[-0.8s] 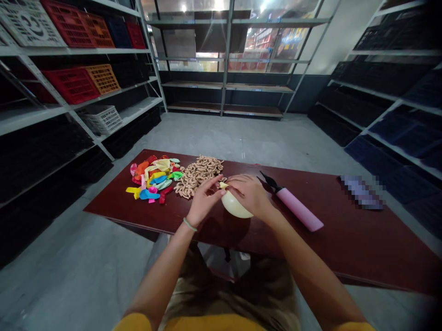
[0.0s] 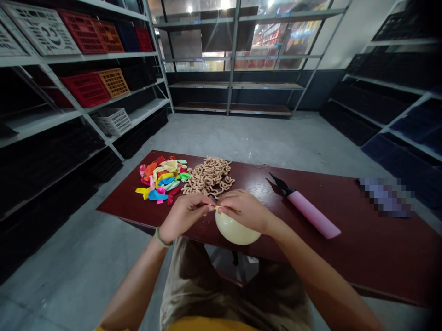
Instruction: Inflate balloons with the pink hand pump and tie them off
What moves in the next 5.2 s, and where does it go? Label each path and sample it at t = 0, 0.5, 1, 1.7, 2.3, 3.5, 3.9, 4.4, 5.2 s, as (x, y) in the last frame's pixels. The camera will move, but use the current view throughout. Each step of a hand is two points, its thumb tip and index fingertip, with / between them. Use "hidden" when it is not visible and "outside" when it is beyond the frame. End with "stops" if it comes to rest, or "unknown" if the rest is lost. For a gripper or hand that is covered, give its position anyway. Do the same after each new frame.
pale yellow balloon: (238, 223) (217, 206) (210, 213) (268, 220) (262, 215) (241, 181) (234, 190) (239, 212) (237, 222)
tan balloon clip: hidden hidden (213, 172) (244, 191) hidden (253, 200) (249, 201) (246, 197) (238, 201)
left hand: (212, 207)/(215, 207) (194, 191)/(195, 195) (188, 198)/(189, 200) (243, 197)/(245, 197) (243, 192)/(242, 197) (240, 208)/(243, 207) (238, 208)/(246, 207) (242, 193)/(246, 192) (240, 211)/(238, 212)
right hand: (218, 208)/(220, 214) (212, 174)/(206, 173) (213, 172)/(213, 176) (245, 190)/(246, 194) (255, 198)/(250, 200) (263, 196)/(262, 201) (256, 197)/(256, 201) (253, 200)/(256, 204) (240, 199)/(235, 204)

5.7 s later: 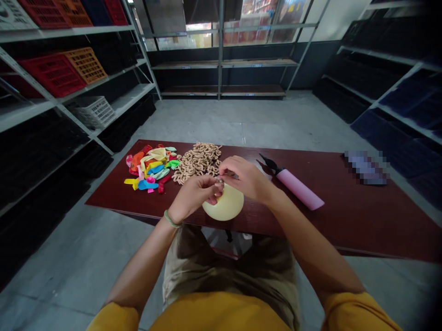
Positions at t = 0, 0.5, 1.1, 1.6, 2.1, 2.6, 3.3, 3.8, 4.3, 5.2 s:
pale yellow balloon: (224, 200) (223, 201) (224, 202) (222, 198) (228, 184) (230, 185) (230, 175) (230, 173) (230, 172) (232, 176)
left hand: (225, 186)/(222, 191) (224, 185)/(221, 187) (227, 190)/(222, 194) (217, 178)/(218, 184) (217, 174)/(218, 179) (222, 176)/(220, 178) (221, 174)/(221, 175) (217, 176)/(216, 175) (218, 176)/(217, 176) (215, 170)/(214, 172)
right hand: (223, 176)/(223, 178) (225, 176)/(222, 178) (219, 182)/(215, 184) (221, 175)/(219, 173) (225, 181)/(225, 184) (226, 178)/(224, 179) (225, 178)/(225, 181) (223, 175)/(222, 175) (227, 173)/(224, 176) (231, 173)/(231, 176)

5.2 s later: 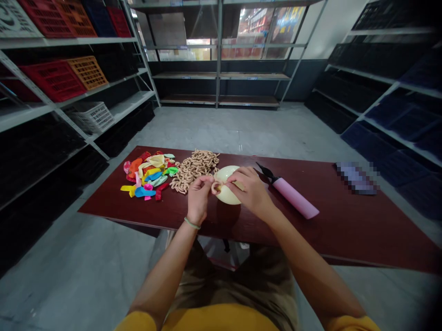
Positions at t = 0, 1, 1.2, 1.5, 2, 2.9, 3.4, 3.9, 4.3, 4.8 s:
right hand: (228, 182)/(228, 185) (225, 182)/(225, 185) (225, 182)/(223, 186) (227, 191)/(226, 184) (229, 196)/(228, 199) (223, 185)/(224, 190) (228, 185)/(228, 180) (226, 194)/(226, 190) (225, 196)/(224, 197) (223, 205)/(221, 204)

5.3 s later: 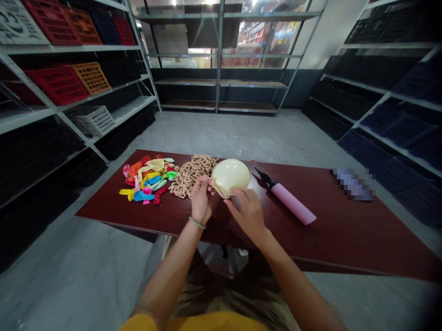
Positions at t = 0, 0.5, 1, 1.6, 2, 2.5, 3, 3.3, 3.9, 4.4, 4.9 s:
pale yellow balloon: (231, 177) (237, 172) (240, 149) (213, 152) hidden hidden hidden hidden hidden hidden hidden
tan balloon clip: (211, 185) (219, 188) (230, 166) (209, 146) hidden hidden hidden hidden hidden hidden hidden
red balloon: (158, 196) (158, 196) (158, 196) (158, 196) (158, 196) (157, 199) (192, 185) (219, 191) (217, 185) (196, 179) (187, 179)
pink hand pump: (288, 200) (288, 200) (288, 200) (288, 200) (288, 200) (288, 200) (288, 200) (288, 200) (287, 197) (245, 219) (237, 220)
left hand: (209, 177)/(208, 181) (217, 181)/(216, 183) (213, 177)/(210, 173) (175, 178)/(175, 176) (154, 192)/(156, 191) (153, 198)/(154, 196) (196, 189)/(198, 188) (224, 195)/(225, 197) (217, 182)/(220, 182) (198, 178)/(200, 176) (193, 178)/(195, 177)
right hand: (229, 201)/(230, 193) (244, 179)/(255, 168) (236, 155)/(254, 143) (227, 159)/(225, 151) (184, 175)/(179, 174) (161, 189)/(160, 191) (190, 179)/(190, 181) (222, 182)/(223, 186) (277, 201)/(279, 185) (244, 223)/(236, 201) (237, 225)/(230, 203)

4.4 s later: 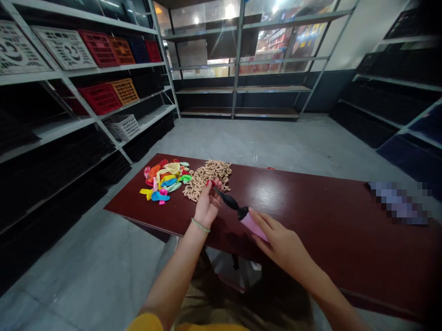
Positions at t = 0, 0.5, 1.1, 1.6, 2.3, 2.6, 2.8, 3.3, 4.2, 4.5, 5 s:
red balloon: (209, 184) (201, 183) (193, 181) (170, 161) (191, 168) (193, 167) (198, 167) (190, 166) stops
pink hand pump: (258, 229) (250, 230) (232, 218) (245, 235) (249, 241) (237, 226) (224, 213) (234, 229) (224, 214) (235, 231) (222, 211)
left hand: (211, 183)/(213, 181) (206, 182)/(208, 182) (201, 182)/(207, 187) (178, 166)/(183, 172) (198, 175)/(200, 180) (200, 176)/(203, 181) (202, 178)/(205, 183) (199, 177)/(201, 182) stops
right hand: (258, 234)/(250, 210) (249, 235)/(242, 211) (232, 228)/(231, 204) (254, 248)/(250, 222) (257, 254)/(253, 230) (241, 235)/(238, 212) (226, 222)/(225, 202) (237, 239)/(236, 215) (226, 223)/(227, 202) (239, 243)/(239, 218) (224, 220)/(225, 201)

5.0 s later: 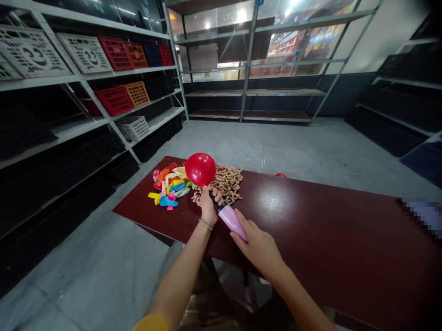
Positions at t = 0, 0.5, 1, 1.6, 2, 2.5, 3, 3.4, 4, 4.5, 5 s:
red balloon: (200, 169) (201, 168) (200, 168) (206, 168) (203, 167) (200, 168) (205, 167) (204, 168) (208, 165) (230, 166) (230, 165)
pink hand pump: (234, 223) (255, 247) (247, 241) (238, 230) (253, 241) (253, 247) (236, 229) (244, 235) (293, 255) (315, 225) (324, 234)
left hand: (208, 184)/(210, 190) (208, 183)/(210, 189) (209, 184)/(211, 189) (212, 185)/(214, 190) (211, 185)/(214, 190) (211, 184)/(213, 190) (212, 185)/(215, 191) (214, 187)/(217, 192) (217, 187)/(219, 193) (232, 192)/(234, 195) (231, 191)/(234, 196)
right hand: (237, 233)/(237, 212) (259, 259)/(257, 231) (251, 255)/(251, 227) (241, 241)/(242, 216) (256, 253)/(254, 226) (257, 261)/(257, 231) (239, 240)/(240, 215) (247, 245)/(247, 221) (297, 269)/(299, 240) (318, 234)/(316, 216) (288, 218)/(288, 201)

